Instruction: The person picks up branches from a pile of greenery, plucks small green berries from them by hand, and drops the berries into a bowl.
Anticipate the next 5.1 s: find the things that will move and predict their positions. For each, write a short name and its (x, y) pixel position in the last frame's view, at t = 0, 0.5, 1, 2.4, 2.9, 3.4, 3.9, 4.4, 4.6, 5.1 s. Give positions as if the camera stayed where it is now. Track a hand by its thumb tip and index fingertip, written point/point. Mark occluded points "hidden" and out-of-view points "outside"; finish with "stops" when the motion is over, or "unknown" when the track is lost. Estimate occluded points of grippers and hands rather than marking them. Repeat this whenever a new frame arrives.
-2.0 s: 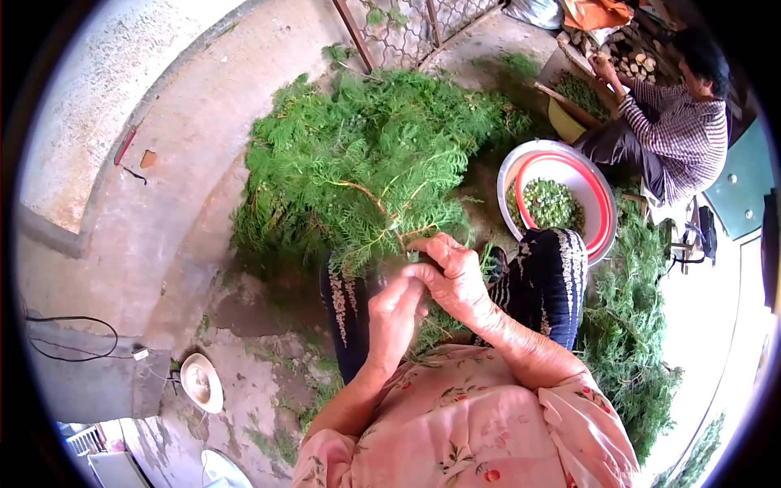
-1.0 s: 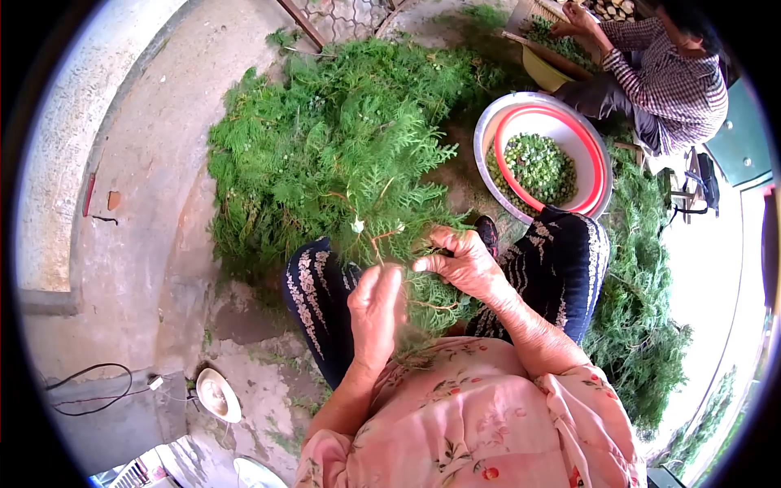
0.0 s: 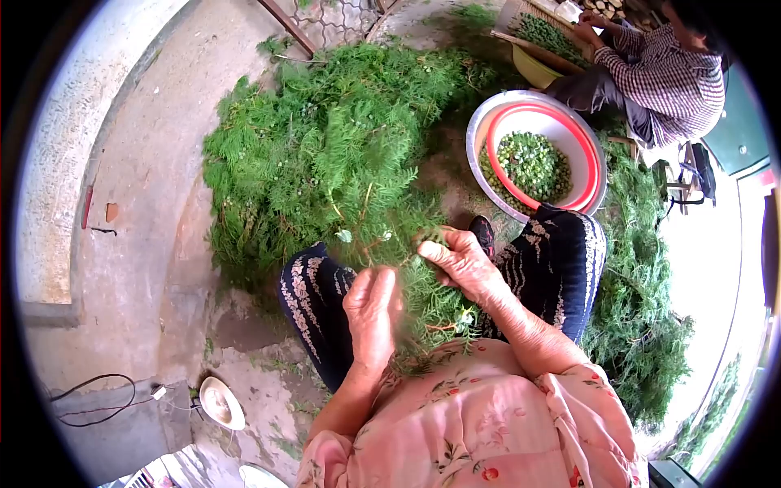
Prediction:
green cypress branch: (382, 248) (377, 247) (382, 244) (372, 235) (404, 224) (401, 233) (411, 212) (404, 235) (413, 236) (427, 247)
left hand: (387, 271)/(394, 272) (385, 275)/(388, 277) (389, 273)/(393, 276) (383, 260)/(386, 260) (413, 266)/(413, 265) (409, 269)/(403, 259) (428, 278)/(421, 267) (411, 271)/(406, 261) (419, 276)/(413, 266) (424, 284)/(418, 275)
right hand: (421, 244)/(417, 246) (451, 219)/(447, 221) (446, 213)/(447, 221) (441, 260)/(451, 232) (470, 227)/(474, 222) (587, 151)/(581, 151) (426, 236)/(417, 216) (462, 208)/(462, 215) (443, 234)/(434, 230) (516, 184)/(514, 175)

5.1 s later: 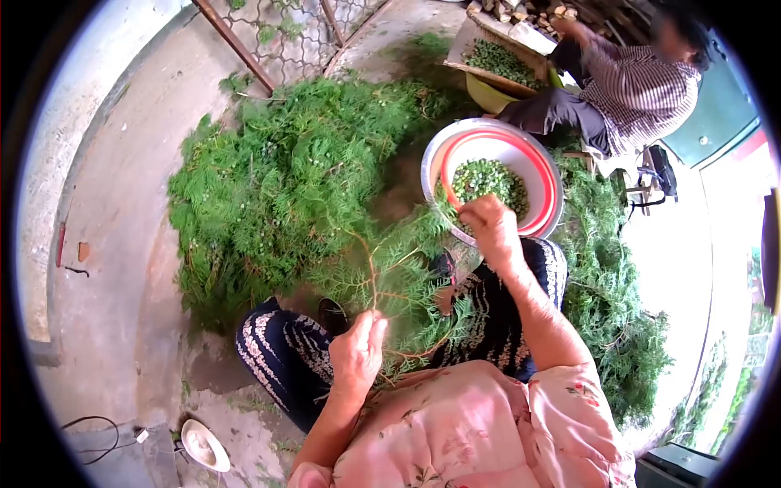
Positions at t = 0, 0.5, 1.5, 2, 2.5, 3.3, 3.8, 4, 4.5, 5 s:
green cypress branch: (384, 287) (380, 263) (341, 273) (338, 278) (320, 285) (295, 272) (317, 275) (320, 279) (335, 287) (273, 292)
left hand: (384, 322)/(378, 314) (372, 309)/(373, 292) (339, 299)/(349, 303) (341, 296)/(336, 288) (328, 307)/(344, 299) (291, 300)/(305, 310) (310, 290)/(324, 312) (316, 295)/(330, 320) (338, 305)/(346, 318) (268, 300)/(282, 321)
right hand: (467, 218)/(464, 209) (460, 217)/(458, 199) (387, 292)/(377, 270) (373, 312)/(368, 297) (356, 314)/(356, 325) (511, 190)/(517, 176) (391, 275)/(385, 263) (359, 274)/(357, 246) (392, 274)/(385, 271) (489, 195)/(496, 171)

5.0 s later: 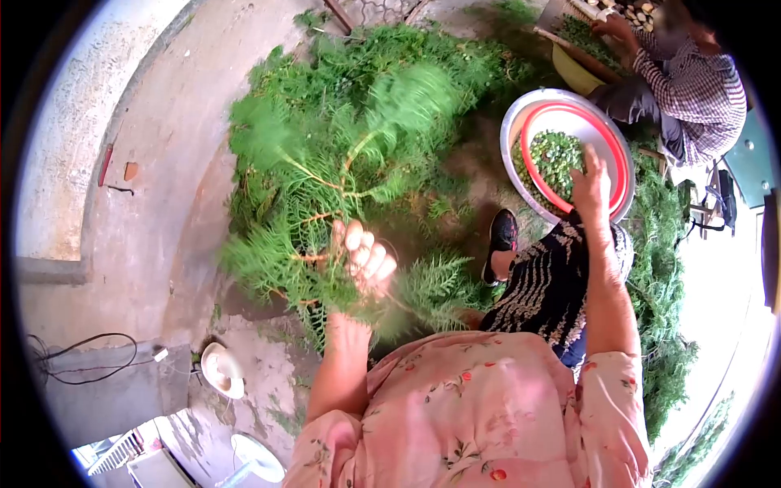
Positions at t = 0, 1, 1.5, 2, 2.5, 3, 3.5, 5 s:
green cypress branch: (342, 213) (362, 232) (442, 252) (679, 249) hidden hidden hidden hidden
left hand: (333, 222)/(346, 245) (353, 209)/(362, 198) (322, 202)/(323, 197) (338, 207)/(337, 198) (294, 218)/(297, 210) (247, 228)/(254, 221) (443, 171)/(435, 163) (307, 136)/(303, 134)
right hand: (573, 165)/(583, 142) (470, 293)/(462, 285) (555, 277)/(551, 265) (671, 293)/(671, 294) (656, 258)/(657, 246) (473, 194)/(466, 185) (410, 202)/(412, 195) (315, 160)/(318, 163)

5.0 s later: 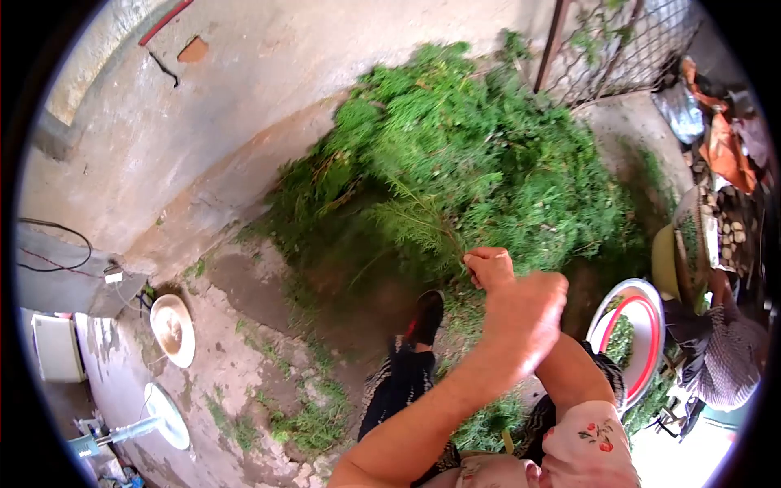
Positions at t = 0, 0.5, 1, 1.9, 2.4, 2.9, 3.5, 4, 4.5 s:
green cypress branch: (427, 220) (507, 177) (559, 195) (623, 227) (630, 239) (653, 246) (599, 246) (601, 247) (621, 242)
left hand: (553, 297)/(552, 291) (513, 222)/(491, 210) (563, 230)/(556, 220) (610, 270)/(609, 255) (599, 283)/(597, 244) (628, 261)/(639, 238) (609, 262)/(608, 254) (615, 279)/(611, 273) (614, 278)/(612, 281)
right hand: (467, 249)/(466, 253) (533, 300)/(533, 289) (610, 305)/(589, 297) (638, 256)/(628, 248) (639, 260)/(635, 259) (641, 268)/(642, 260) (639, 266)/(635, 258) (640, 270)/(629, 275) (639, 275)/(630, 268)

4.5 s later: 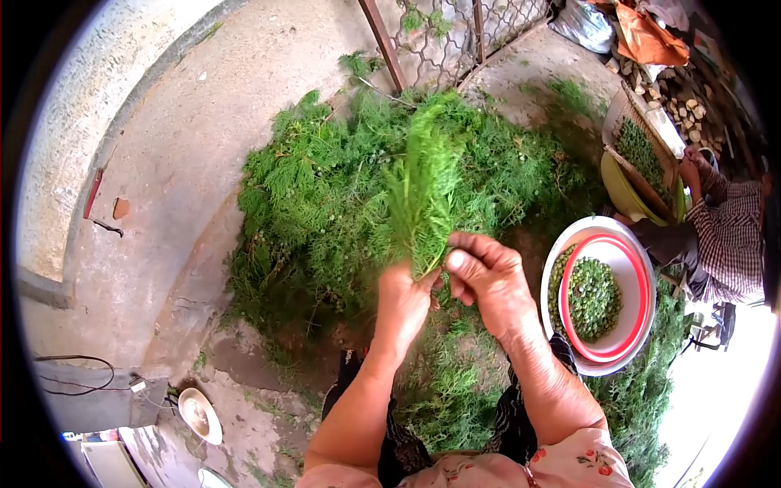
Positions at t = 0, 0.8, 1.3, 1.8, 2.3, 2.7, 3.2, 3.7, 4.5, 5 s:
green cypress branch: (421, 226) (377, 251) (337, 260) (374, 256) (419, 267) (412, 260) (495, 234) hidden hidden hidden
left hand: (440, 263)/(444, 265) (374, 237)/(389, 240) (292, 244)/(309, 228) (315, 239)/(336, 227) (379, 242)/(401, 236) (390, 241)/(398, 230) (302, 244)/(298, 233) (278, 259)/(281, 254) (467, 318)/(466, 314) (415, 344)/(410, 329)
right hand: (449, 252)/(446, 247) (495, 218)/(490, 225) (421, 302)/(420, 311) (582, 232)/(583, 224) (447, 316)/(443, 317) (470, 307)/(466, 305) (560, 270)/(555, 268) (659, 424)/(657, 428) (436, 347)/(438, 336) (345, 338)/(344, 331)

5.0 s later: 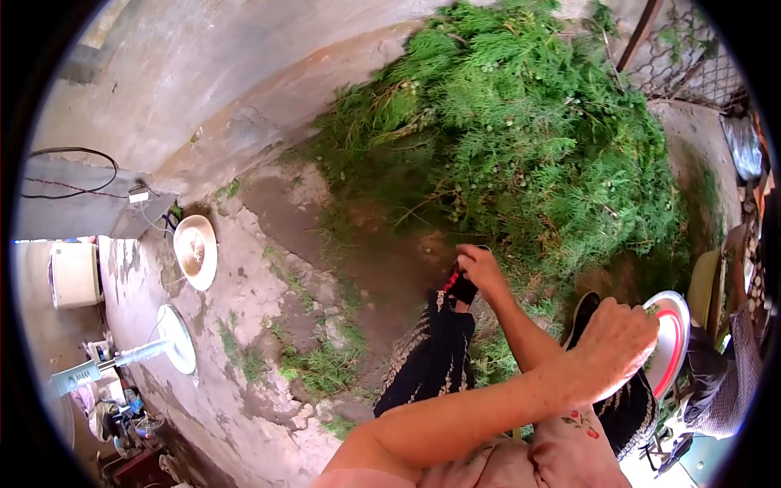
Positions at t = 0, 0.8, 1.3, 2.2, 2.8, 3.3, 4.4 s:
left hand: (633, 345)/(643, 329) (638, 312)/(639, 305) (645, 345)/(650, 332) (638, 349)/(635, 337) (584, 374)/(587, 356) (590, 379)/(598, 360) (528, 372)/(527, 352)
right hand: (460, 258)/(458, 248) (459, 242)/(456, 227) (523, 270)/(516, 260) (435, 295)/(425, 284) (431, 273)/(426, 267) (492, 269)/(498, 257) (642, 423)/(654, 409)

